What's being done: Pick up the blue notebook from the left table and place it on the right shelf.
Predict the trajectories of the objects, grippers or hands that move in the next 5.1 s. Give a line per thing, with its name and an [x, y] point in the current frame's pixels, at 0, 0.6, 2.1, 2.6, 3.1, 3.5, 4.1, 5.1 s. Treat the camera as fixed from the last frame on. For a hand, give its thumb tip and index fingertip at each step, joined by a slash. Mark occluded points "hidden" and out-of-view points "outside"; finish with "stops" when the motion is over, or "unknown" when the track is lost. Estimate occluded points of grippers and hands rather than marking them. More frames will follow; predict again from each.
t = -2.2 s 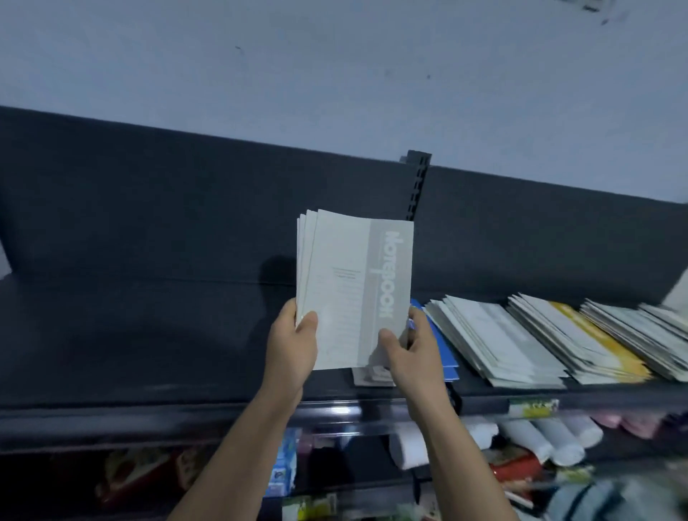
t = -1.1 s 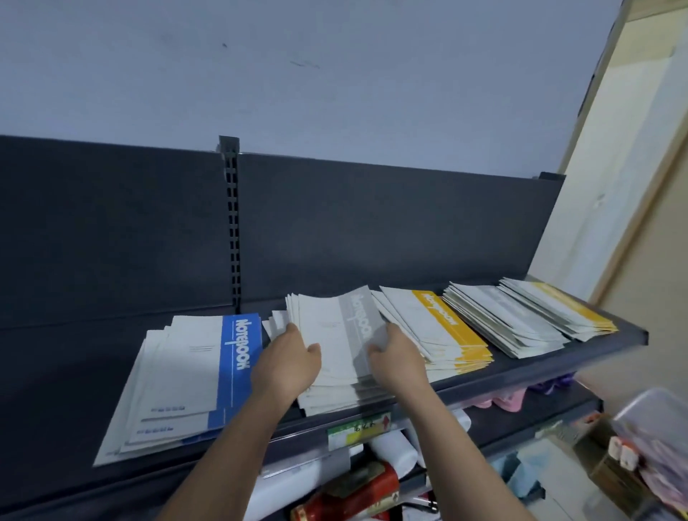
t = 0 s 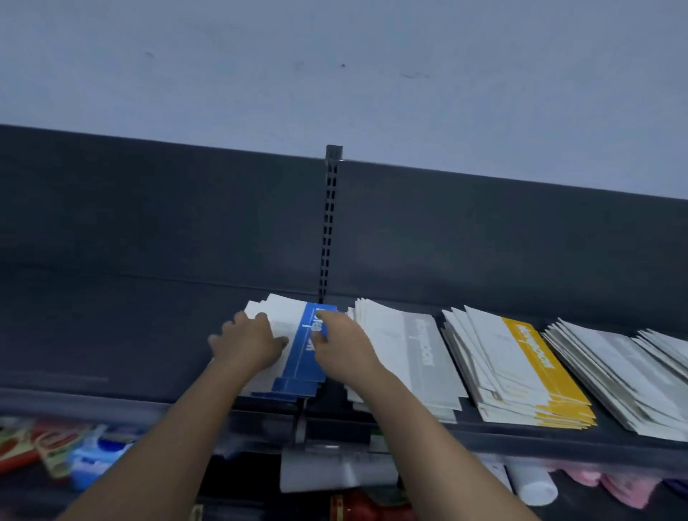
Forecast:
stack of blue notebooks: [286, 344] [265, 345] [259, 293] [263, 295] [254, 288] [230, 290] [245, 290] [231, 335]
left hand: [286, 332]/[261, 321] [255, 331]/[251, 332] [261, 319]/[256, 293] [251, 329]/[248, 298] [239, 323]/[235, 294] [235, 327]/[234, 299] [224, 300]/[224, 277] [210, 328]/[210, 321]
right hand: [320, 329]/[320, 329] [297, 342]/[308, 327] [280, 311]/[288, 304] [283, 325]/[293, 311] [274, 314]/[283, 290] [242, 254]/[247, 229] [281, 299]/[287, 284] [264, 325]/[273, 331]

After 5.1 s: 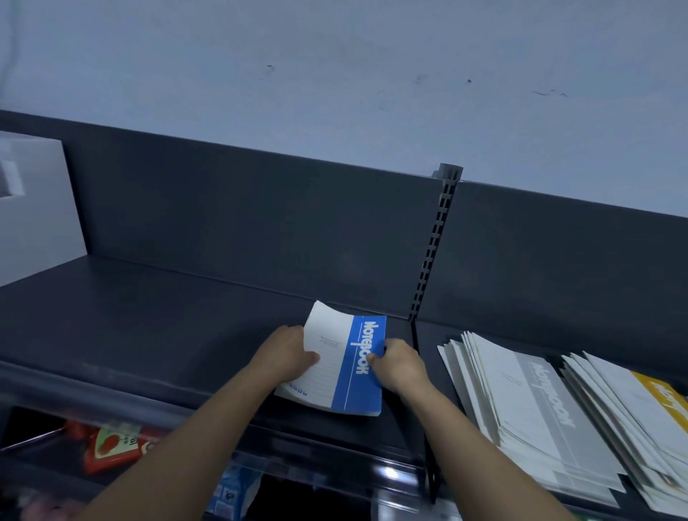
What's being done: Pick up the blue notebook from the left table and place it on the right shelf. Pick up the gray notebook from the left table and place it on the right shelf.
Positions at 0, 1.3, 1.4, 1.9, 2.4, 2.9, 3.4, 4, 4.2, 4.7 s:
stack of gray notebooks: [532, 414] [540, 416] [545, 416] [562, 421] [557, 412] [553, 348] [566, 356] [564, 357] [557, 356] [573, 358]
left hand: [316, 349]/[312, 339] [502, 375]/[469, 376] [514, 381]/[471, 369] [508, 386]/[483, 390] [507, 396]/[481, 383] [506, 367]/[471, 319] [550, 365]/[494, 312] [529, 355]/[485, 302] [532, 356]/[489, 298] [554, 347]/[503, 291]
right hand: [370, 352]/[376, 359] [522, 389]/[539, 383] [524, 400]/[542, 390] [536, 430]/[556, 403] [543, 417]/[562, 402] [524, 378]/[536, 348] [522, 354]/[559, 321] [558, 315]/[592, 265] [543, 300]/[543, 269] [589, 309]/[568, 296]

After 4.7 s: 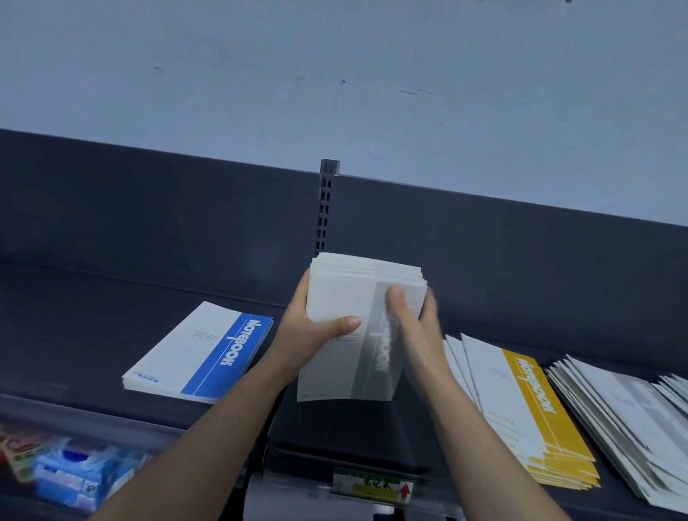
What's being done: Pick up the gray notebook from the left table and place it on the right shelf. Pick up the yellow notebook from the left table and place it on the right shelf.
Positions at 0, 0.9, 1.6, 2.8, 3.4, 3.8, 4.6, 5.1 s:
stack of gray notebooks: [359, 328] [358, 327] [347, 375] stops
stack of yellow notebooks: [518, 408] [518, 408] [518, 408] [507, 408] [504, 402] [537, 334] [535, 373] [541, 380]
left hand: [363, 321]/[341, 274] [349, 334]/[328, 301] [324, 358]/[333, 355] [476, 378]/[450, 372] [495, 393]/[470, 390] [509, 361]/[486, 322] [555, 387]/[501, 329] [528, 392]/[495, 335]
right hand: [387, 284]/[408, 278] [385, 337]/[392, 316] [376, 363]/[387, 376] [523, 385]/[541, 376] [542, 426]/[550, 411] [549, 365]/[554, 347] [552, 375]/[556, 359] [548, 326]/[552, 262]

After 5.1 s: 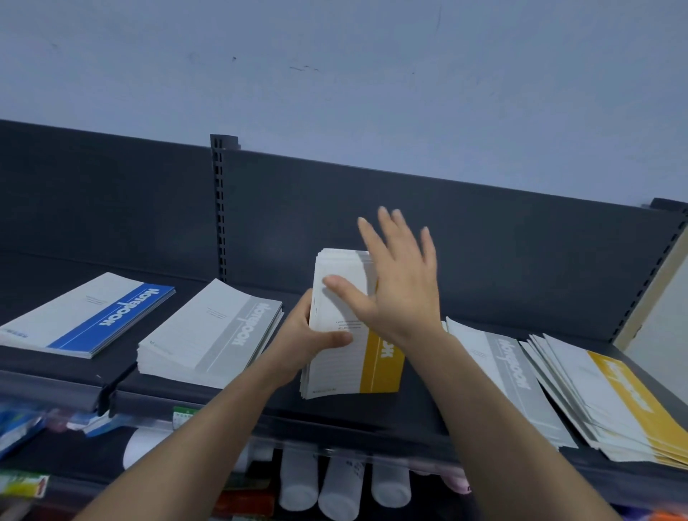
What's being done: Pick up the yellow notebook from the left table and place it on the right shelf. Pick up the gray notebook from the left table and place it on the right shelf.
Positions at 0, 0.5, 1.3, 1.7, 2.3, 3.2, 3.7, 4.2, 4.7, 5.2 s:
stack of yellow notebooks: [355, 324] [353, 327] [361, 319] [363, 323] [362, 316] [342, 354] [341, 355] [333, 351] stops
stack of gray notebooks: [514, 381] [514, 381] [514, 381] [514, 381] [514, 381] [514, 381] [514, 381] [514, 381] [485, 380] [483, 367]
left hand: [355, 339]/[341, 292] [362, 335]/[343, 283] [361, 305]/[343, 266] [349, 361]/[329, 318] [344, 344]/[324, 318] [308, 341]/[302, 351] [308, 346]/[303, 352] [416, 338]/[402, 333] [473, 359]/[434, 352] [485, 367]/[447, 356]
right hand: [330, 270]/[361, 217] [335, 277]/[361, 224] [425, 274]/[390, 276] [377, 328]/[385, 316] [377, 349]/[386, 341] [363, 360]/[377, 370] [361, 362]/[384, 365] [469, 339]/[485, 331] [502, 395]/[514, 378] [505, 391]/[521, 365]

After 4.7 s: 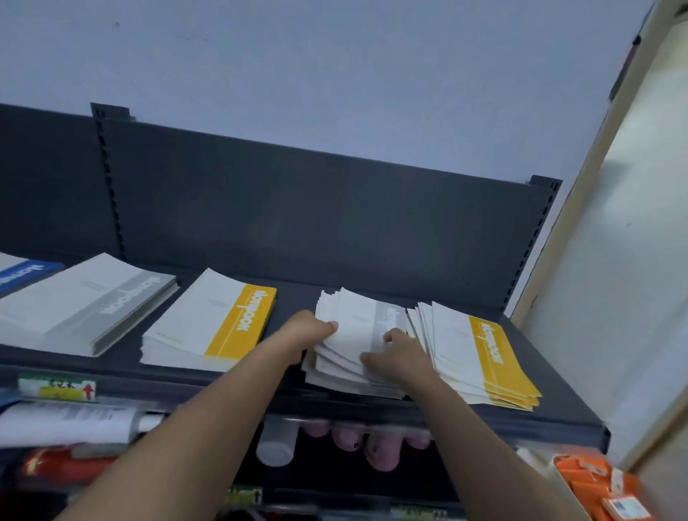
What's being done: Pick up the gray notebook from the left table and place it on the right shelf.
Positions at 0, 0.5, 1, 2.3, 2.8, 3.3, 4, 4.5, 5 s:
stack of gray notebooks: [357, 342] [361, 329] [367, 296] [368, 299] [368, 302] [370, 301] [353, 303] [341, 336] [338, 338]
left hand: [340, 320]/[313, 318] [345, 326]/[323, 321] [349, 317]/[326, 274] [354, 326]/[330, 284] [357, 326]/[339, 280] [357, 307]/[336, 274] [334, 294]/[320, 296] [311, 319]/[302, 322] [315, 325]/[301, 328]
right hand: [364, 353]/[385, 339] [362, 348]/[390, 327] [366, 320]/[385, 299] [376, 267]/[419, 236] [327, 267]/[341, 223] [377, 312]/[397, 282] [381, 308]/[381, 313] [367, 328]/[375, 344] [365, 332]/[379, 341]

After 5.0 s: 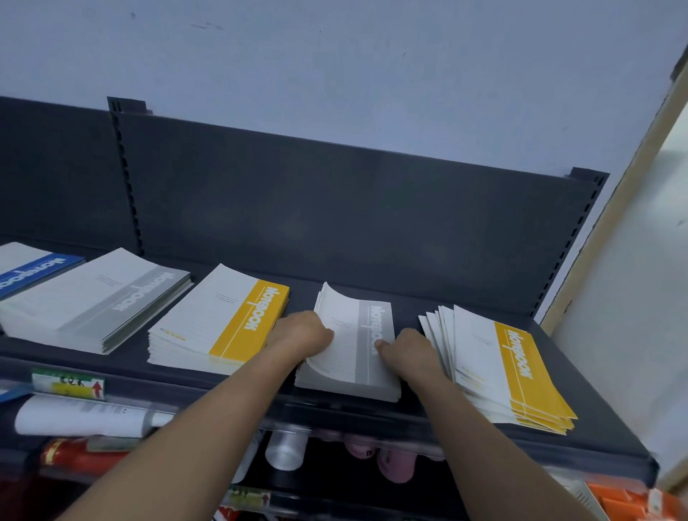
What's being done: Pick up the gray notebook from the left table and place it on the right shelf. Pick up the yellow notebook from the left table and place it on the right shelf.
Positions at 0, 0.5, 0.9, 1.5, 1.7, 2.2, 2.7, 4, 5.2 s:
stack of yellow notebooks: [497, 367] [497, 367] [588, 384] [609, 380] [641, 353] outside outside outside [597, 382]
left hand: [326, 328]/[313, 330] [424, 317]/[407, 314] [476, 337]/[454, 333] [487, 351]/[460, 338] [492, 330]/[473, 299] [522, 335]/[480, 282] [536, 346]/[491, 299] [516, 348]/[487, 300] [476, 351]/[452, 369]
right hand: [380, 337]/[395, 347] [463, 311]/[482, 306] [511, 353]/[525, 362] [519, 363]/[538, 358] [522, 341]/[535, 341] [532, 328]/[549, 309] [527, 332]/[553, 318] [538, 332]/[558, 307] [513, 362]/[520, 377]

